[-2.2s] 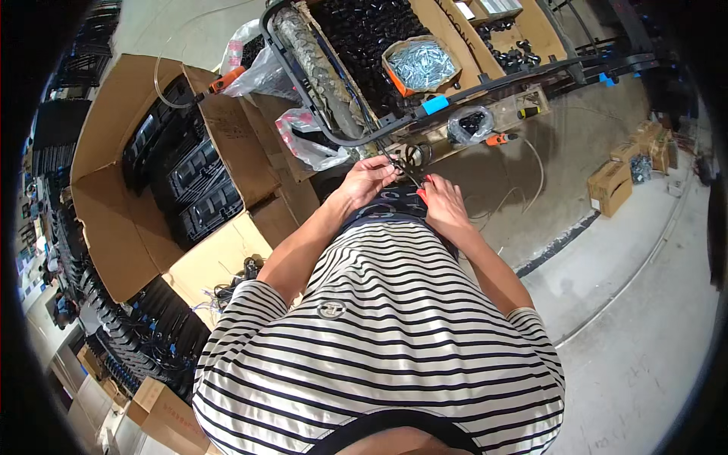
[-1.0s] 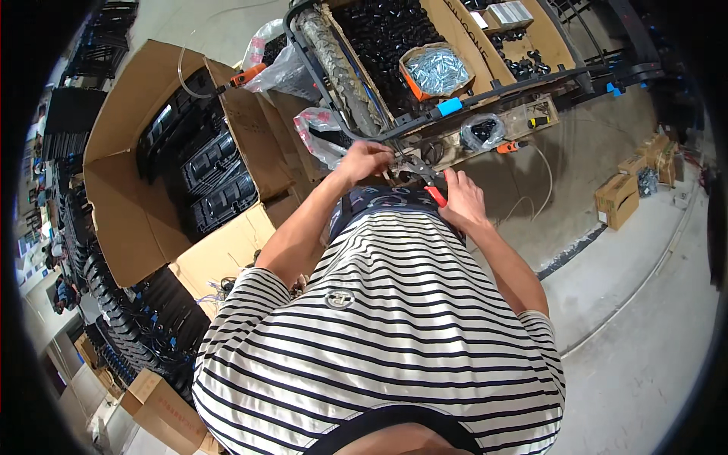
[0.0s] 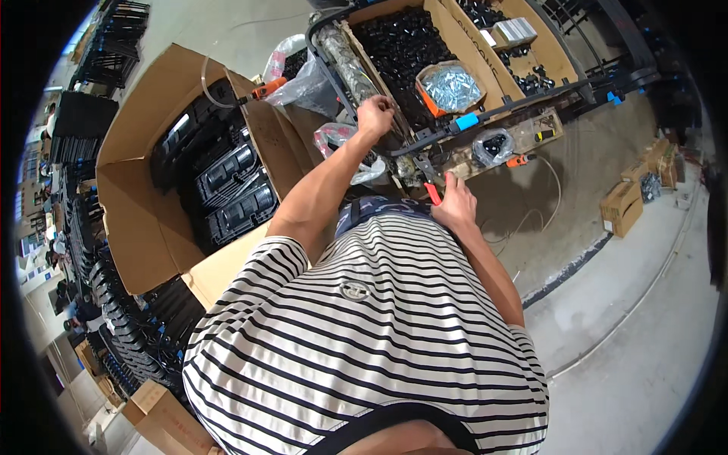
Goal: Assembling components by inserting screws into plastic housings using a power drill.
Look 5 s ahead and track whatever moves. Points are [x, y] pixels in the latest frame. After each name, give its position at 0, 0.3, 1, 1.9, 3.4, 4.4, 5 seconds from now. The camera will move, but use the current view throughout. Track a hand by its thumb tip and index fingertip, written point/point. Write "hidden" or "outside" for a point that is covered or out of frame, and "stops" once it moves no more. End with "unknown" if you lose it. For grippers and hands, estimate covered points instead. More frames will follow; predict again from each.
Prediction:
red-handled pliers: [432, 182] [435, 180] [425, 179] [436, 171] [434, 177] [441, 177] [470, 177]
black power cord: [392, 123] [413, 157] [406, 158] [413, 153] [411, 158] hidden hidden
left hand: [391, 109]/[388, 103] [410, 153]/[411, 139] [407, 158]/[404, 144] [412, 149]/[401, 144] [413, 156]/[401, 142] [345, 193]/[342, 184] [319, 227]/[314, 219]
right hand: [443, 201]/[450, 174] [443, 199]/[452, 170] [433, 198]/[447, 173] [449, 191]/[425, 177] [444, 199]/[424, 190] [442, 202]/[425, 191] [470, 192]/[467, 187]

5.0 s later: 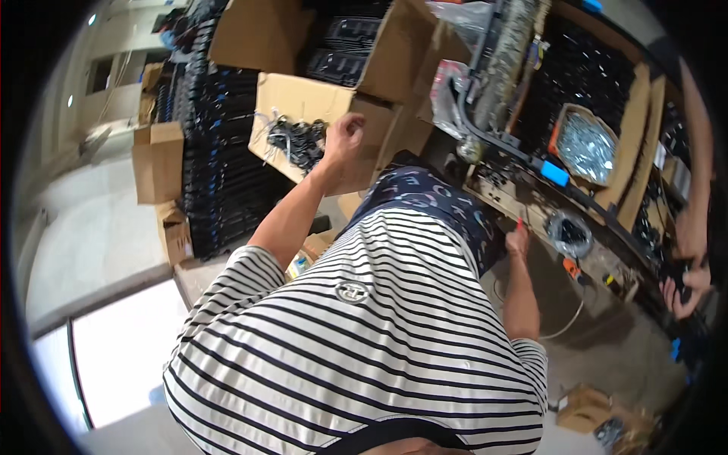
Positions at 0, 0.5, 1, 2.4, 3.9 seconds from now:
black vented plastic housing: [336, 66] [339, 79] [338, 75] [478, 66] [476, 29]
orange pneumatic screwdriver: [572, 268] [572, 268] [572, 268] [555, 262] [537, 261]
left hand: [357, 128]/[361, 119] [334, 63]/[334, 67] [323, 66]/[323, 63] [494, 53]/[494, 54] [463, 109]/[463, 111]
right hand: [512, 232]/[517, 226] [523, 252]/[532, 248] [490, 288]/[487, 288] [562, 261]/[564, 262] [560, 258]/[556, 258]

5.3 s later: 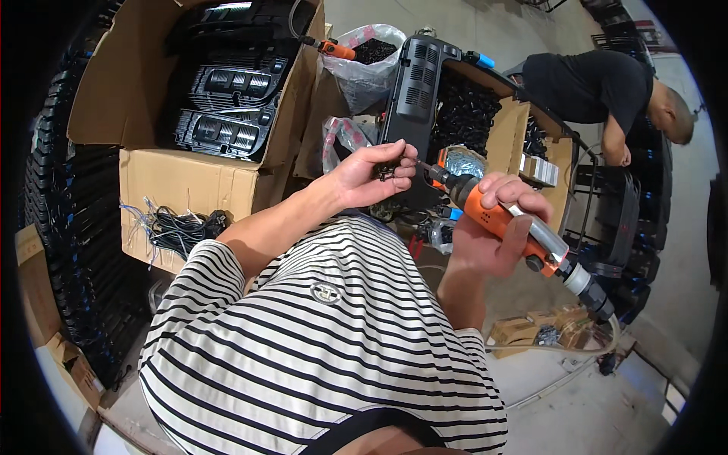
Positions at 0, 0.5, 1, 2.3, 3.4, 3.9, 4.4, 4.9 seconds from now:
orange pneumatic screwdriver: [506, 222] [510, 236] [502, 218] [435, 85] [452, 111] [507, 239] [501, 277] [497, 256]
handful of black screws: [388, 169] [391, 169] [388, 166] [378, 134] [355, 150] [405, 193] [421, 234] [387, 224]
left hand: [401, 141]/[409, 152] [404, 140]/[409, 153] [403, 142]/[415, 147] [397, 130]/[382, 140] [361, 132]/[370, 138] [424, 182]/[427, 189] [438, 224]/[436, 230] [406, 208]/[401, 228]
right hand: [531, 225]/[526, 199] [536, 246]/[532, 215] [518, 222]/[518, 196] [420, 71]/[424, 70] [442, 93]/[444, 90] [522, 232]/[515, 220] [513, 272]/[509, 262] [507, 247]/[502, 238]

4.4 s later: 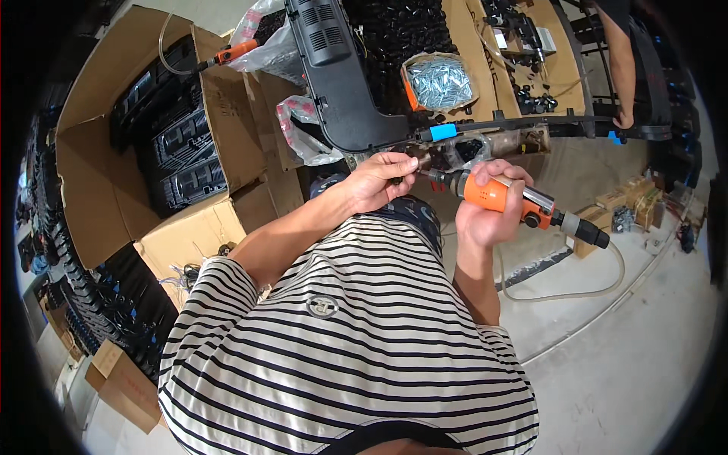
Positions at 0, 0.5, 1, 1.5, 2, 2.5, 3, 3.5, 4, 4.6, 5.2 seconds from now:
orange pneumatic screwdriver: [506, 198] [495, 169] [482, 148] [461, 139] [444, 139] [442, 139] [454, 159] [453, 177] [427, 155] [397, 147] [401, 157]
handful of black screws: [397, 177] [362, 182] hidden hidden hidden [334, 189] [358, 184] [363, 185] [360, 179] [329, 190] [328, 194]
left hand: [412, 158]/[414, 165] [374, 156]/[382, 177] [350, 141]/[338, 153] [350, 141]/[338, 154] [348, 143]/[340, 157] [339, 169]/[347, 171] [367, 166]/[375, 166] [372, 165]/[380, 166] [364, 160]/[376, 167] [335, 178]/[343, 175] [334, 173]/[339, 176]
right hand: [521, 186]/[509, 173] [503, 151]/[492, 141] [475, 124]/[474, 121] [445, 117]/[450, 115] [418, 120]/[426, 116] [418, 120]/[428, 117] [433, 135]/[436, 128] [455, 156]/[442, 148] [417, 136]/[412, 130] [367, 138]/[376, 128] [377, 141]/[380, 131]

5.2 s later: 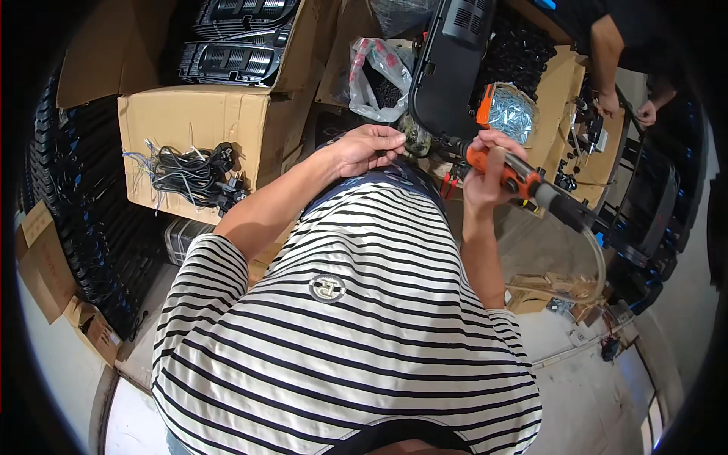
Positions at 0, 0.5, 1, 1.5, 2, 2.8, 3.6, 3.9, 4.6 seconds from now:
orange pneumatic screwdriver: [504, 172] [523, 171] [515, 142] [514, 124] [486, 101] [463, 90] [563, 77] [576, 60] [590, 17]
handful of black screws: [382, 152] [408, 139] [403, 119] [401, 111] [381, 111] [367, 111] [437, 52] [459, 33] [482, 5]
left hand: [401, 137]/[403, 143] [425, 122]/[429, 127] [420, 103]/[426, 109] [417, 94]/[424, 101] [392, 89]/[399, 102] [378, 95]/[388, 102] [451, 37]/[461, 48] [470, 20]/[478, 30] outside/[500, 8]
right hand: [495, 146]/[498, 139] [532, 159]/[524, 140] [524, 124]/[515, 111] [525, 108]/[511, 93] [463, 73]/[468, 68] [436, 69]/[443, 64] [582, 78]/[563, 57] [592, 66]/[577, 47] [593, 6]/[585, 3]

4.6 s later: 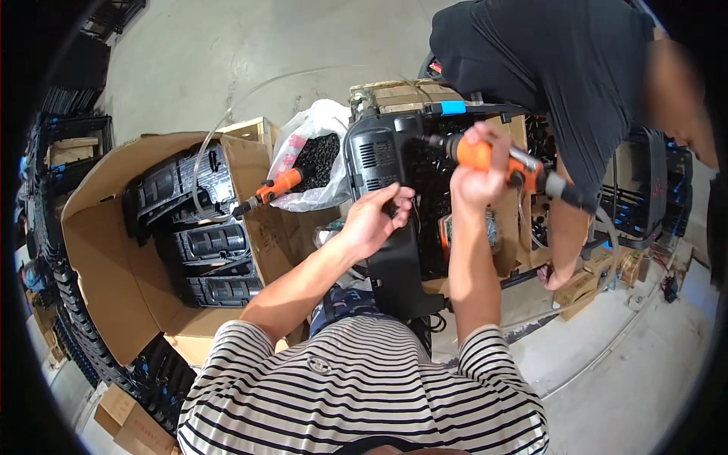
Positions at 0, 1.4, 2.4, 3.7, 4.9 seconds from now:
orange pneumatic screwdriver: [500, 163] [458, 89] [464, 210] [408, 92] [417, 222]
handful of black screws: [390, 208] [339, 240] [357, 221] [333, 248] [337, 221]
left hand: [393, 185]/[408, 193] [344, 224]/[354, 226] [363, 206]/[372, 204] [342, 236]/[350, 230] [335, 202]/[342, 200]
right hand: [501, 138]/[490, 132] [437, 71]/[442, 73] [480, 194]/[455, 182] [384, 75]/[391, 74] [419, 202]/[405, 185]

